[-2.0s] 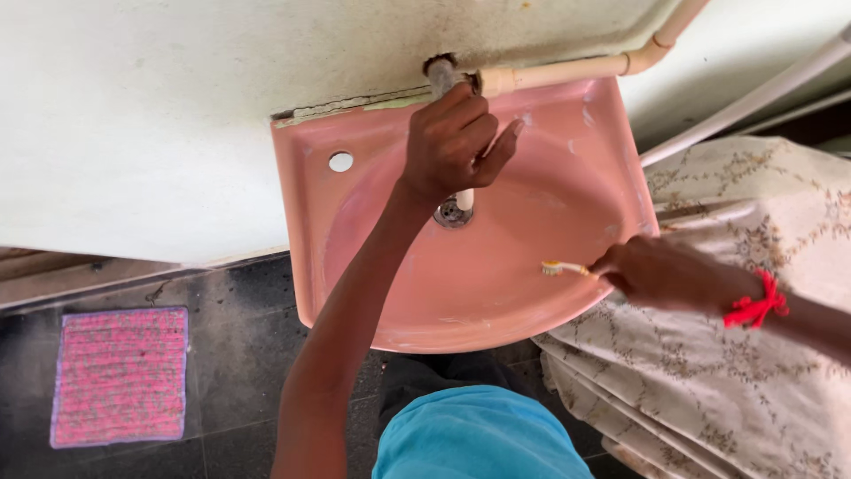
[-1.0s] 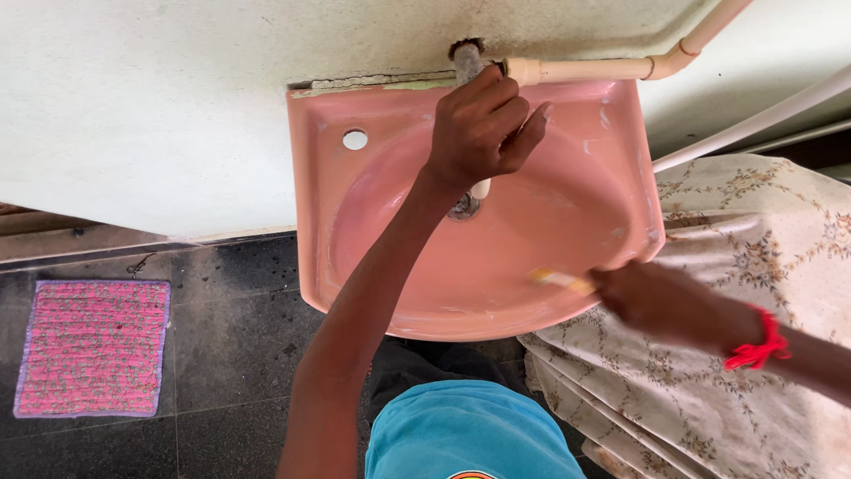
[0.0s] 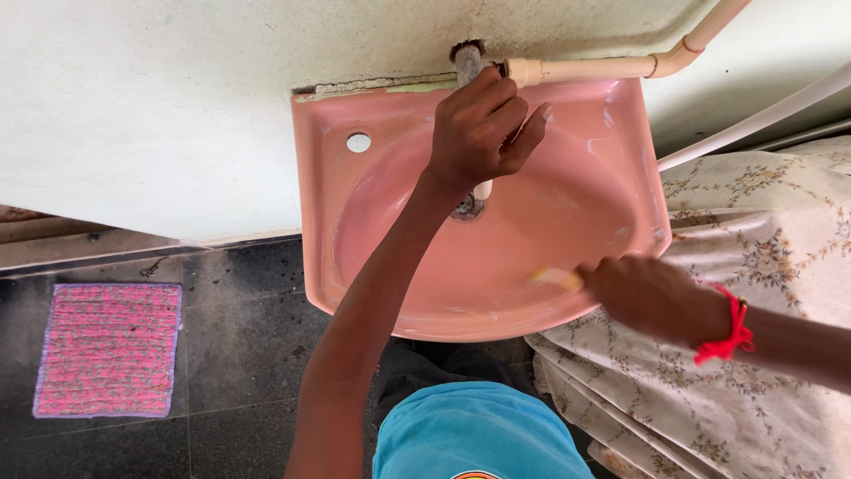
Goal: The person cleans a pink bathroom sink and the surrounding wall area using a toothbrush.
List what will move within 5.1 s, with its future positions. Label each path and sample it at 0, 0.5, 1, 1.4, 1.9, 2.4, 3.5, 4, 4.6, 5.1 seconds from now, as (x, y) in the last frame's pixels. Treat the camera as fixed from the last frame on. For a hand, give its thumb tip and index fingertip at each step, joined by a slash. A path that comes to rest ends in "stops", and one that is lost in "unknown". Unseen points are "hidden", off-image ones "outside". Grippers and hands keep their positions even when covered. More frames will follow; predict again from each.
yellow and white toothbrush: (564, 279) (536, 298) (560, 271) (466, 262) (459, 234) (422, 253) (410, 269) (437, 251) (408, 288) (448, 266)
left hand: (542, 107)/(504, 131) (544, 105)/(504, 134) (543, 105)/(502, 133) (548, 125)/(508, 134) (545, 135)/(506, 135) (543, 136)/(500, 139) (544, 131)/(499, 135) (544, 132)/(497, 139) (540, 132)/(495, 138) (539, 125)/(496, 133)
right hand: (589, 297)/(596, 289) (571, 299)/(572, 291) (583, 287)/(586, 282) (502, 270)/(503, 263) (478, 257)/(484, 246) (445, 266)/(451, 252) (440, 286)/(440, 274) (448, 277)/(447, 266) (452, 288)/(446, 275) (468, 289)/(471, 281)

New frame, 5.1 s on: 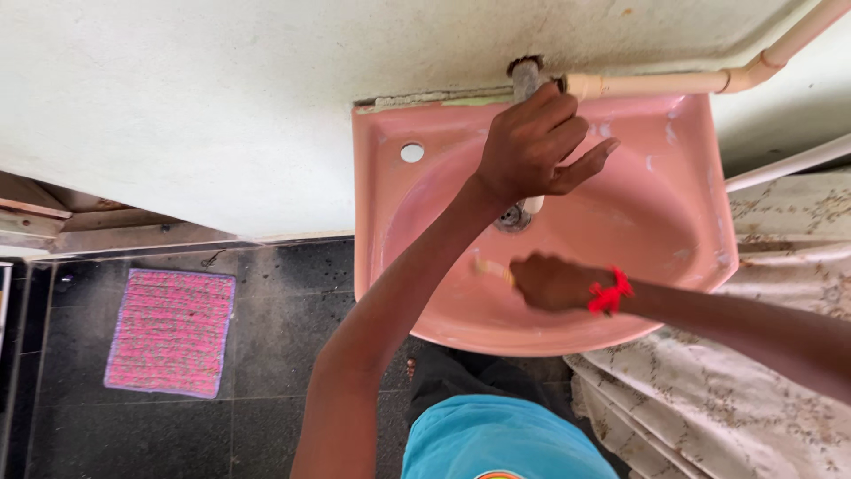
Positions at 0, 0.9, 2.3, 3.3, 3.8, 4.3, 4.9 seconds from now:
yellow and white toothbrush: (499, 270) (514, 254) (557, 227) (520, 275) (522, 301) (466, 290) (542, 273)
left hand: (612, 134)/(565, 141) (618, 137)/(561, 145) (617, 132)/(571, 136) (613, 133)/(563, 137) (617, 141)/(563, 148) (617, 153)/(568, 149) (608, 174)/(567, 157)
right hand: (517, 294)/(521, 286) (540, 283)/(542, 269) (577, 249)/(584, 243) (528, 294)/(536, 290) (481, 287)/(491, 285) (504, 302)/(515, 300) (571, 305)/(583, 307)

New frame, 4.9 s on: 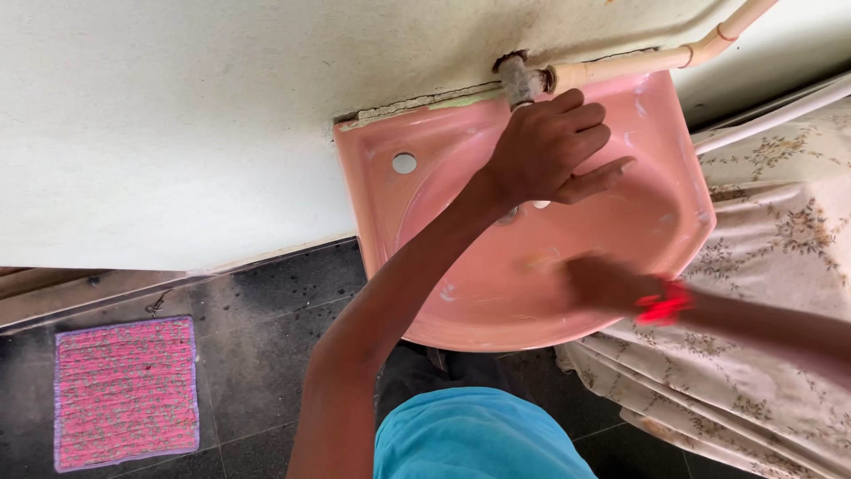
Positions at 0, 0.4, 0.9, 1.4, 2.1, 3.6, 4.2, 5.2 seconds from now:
yellow and white toothbrush: (548, 262) (491, 305) (508, 289) (495, 283) (458, 310) (453, 306) (426, 250) (463, 326)
left hand: (627, 164)/(581, 152) (627, 167)/(580, 152) (624, 172)/(577, 155) (623, 173)/(584, 157) (628, 169)/(584, 156) (281, 253)/(314, 228) (292, 310)/(326, 287) (317, 321)/(302, 278)
right hand: (584, 287)/(592, 286) (519, 323)/(527, 319) (518, 307)/(522, 305) (504, 303)/(510, 302) (487, 329)/(489, 324) (486, 326)/(497, 314) (458, 274)/(473, 266) (495, 359)/(497, 350)

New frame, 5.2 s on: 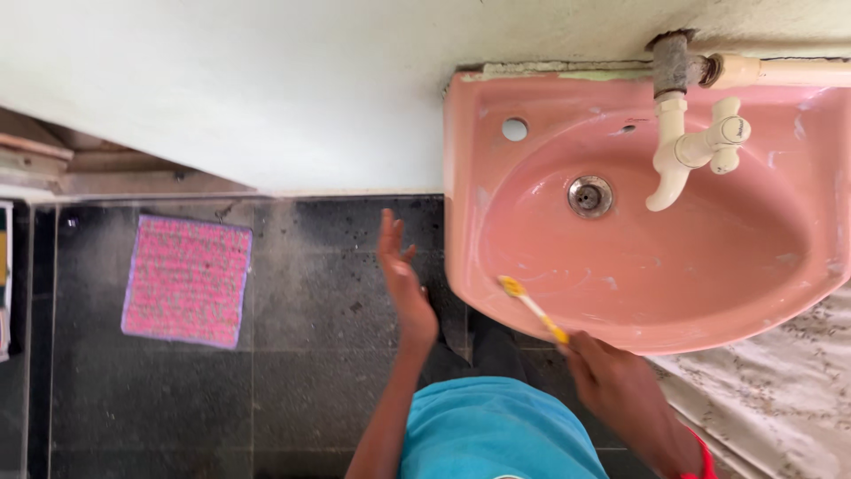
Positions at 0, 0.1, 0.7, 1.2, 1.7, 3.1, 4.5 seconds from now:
yellow and white toothbrush: (537, 311) (551, 313) (534, 329) (583, 352) (563, 320) (519, 204) (555, 155)
left hand: (398, 266)/(388, 219) (426, 270)/(405, 213) (501, 320)/(447, 239) (499, 308)/(444, 239) (490, 306)/(439, 237) (487, 302)/(454, 241) (486, 300)/(459, 242)
right hand: (563, 354)/(568, 346) (569, 358)/(577, 353) (545, 379)/(552, 370) (567, 398)/(576, 396) (554, 364)/(561, 370) (530, 253)/(543, 263) (569, 194)/(577, 192)

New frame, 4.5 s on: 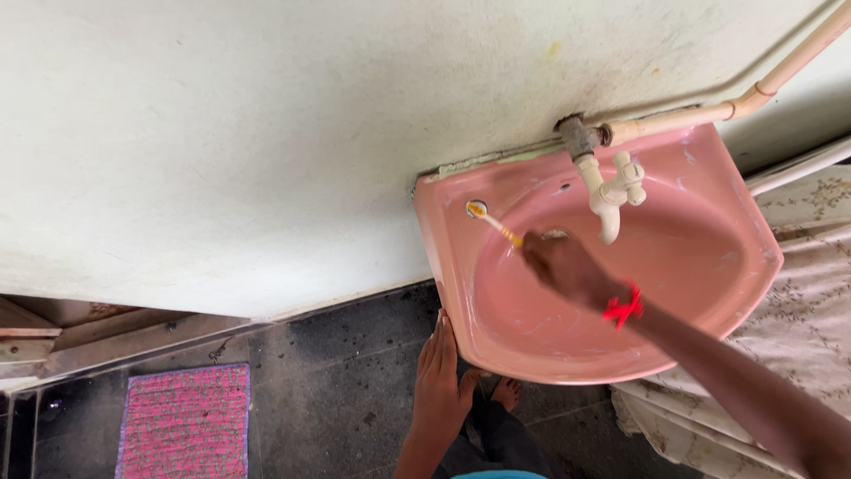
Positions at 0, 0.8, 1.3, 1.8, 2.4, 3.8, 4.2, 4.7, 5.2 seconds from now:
yellow and white toothbrush: (501, 228) (498, 223) (507, 220) (516, 209) (484, 193) (519, 205) (511, 257) (516, 223) (463, 212)
left hand: (482, 365)/(444, 319) (485, 372)/(448, 317) (485, 373)/(445, 317) (485, 371)/(447, 317) (485, 367)/(447, 315) (478, 370)/(442, 313) (482, 374)/(447, 315) (485, 369)/(451, 326) (444, 260)/(428, 237)
right hand: (522, 255)/(528, 252) (514, 252)/(521, 249) (516, 252)/(523, 251) (533, 244)/(545, 244) (506, 190)/(511, 186) (539, 224)/(532, 216) (538, 279)/(541, 276) (531, 267)/(534, 266) (484, 244)/(487, 242)

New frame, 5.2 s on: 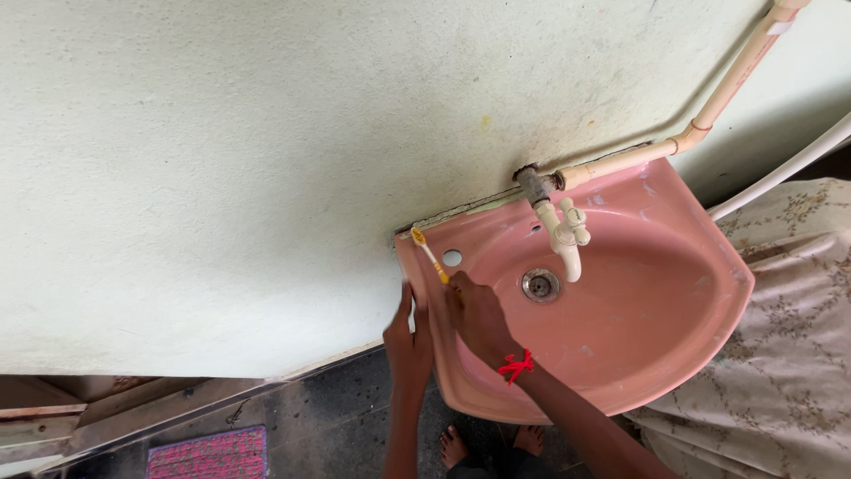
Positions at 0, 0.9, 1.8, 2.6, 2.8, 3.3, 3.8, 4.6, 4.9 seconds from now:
yellow and white toothbrush: (433, 259) (433, 261) (418, 273) (427, 263) (438, 291) (457, 335) (448, 292) (469, 333) (467, 344)
left hand: (419, 306)/(405, 286) (383, 266)/(391, 249) (378, 272)/(389, 258) (396, 298)/(407, 286) (417, 329)/(416, 318) (468, 406)/(443, 374) (413, 391)/(427, 365) (385, 362)/(411, 334) (386, 361)/(416, 337)
right hand: (455, 287)/(459, 285) (455, 287)/(461, 281) (443, 288)/(450, 285) (455, 279)/(463, 272) (465, 296)/(472, 290) (492, 321)/(498, 310) (488, 320)/(491, 315) (486, 350)/(496, 350) (482, 362)/(493, 365)

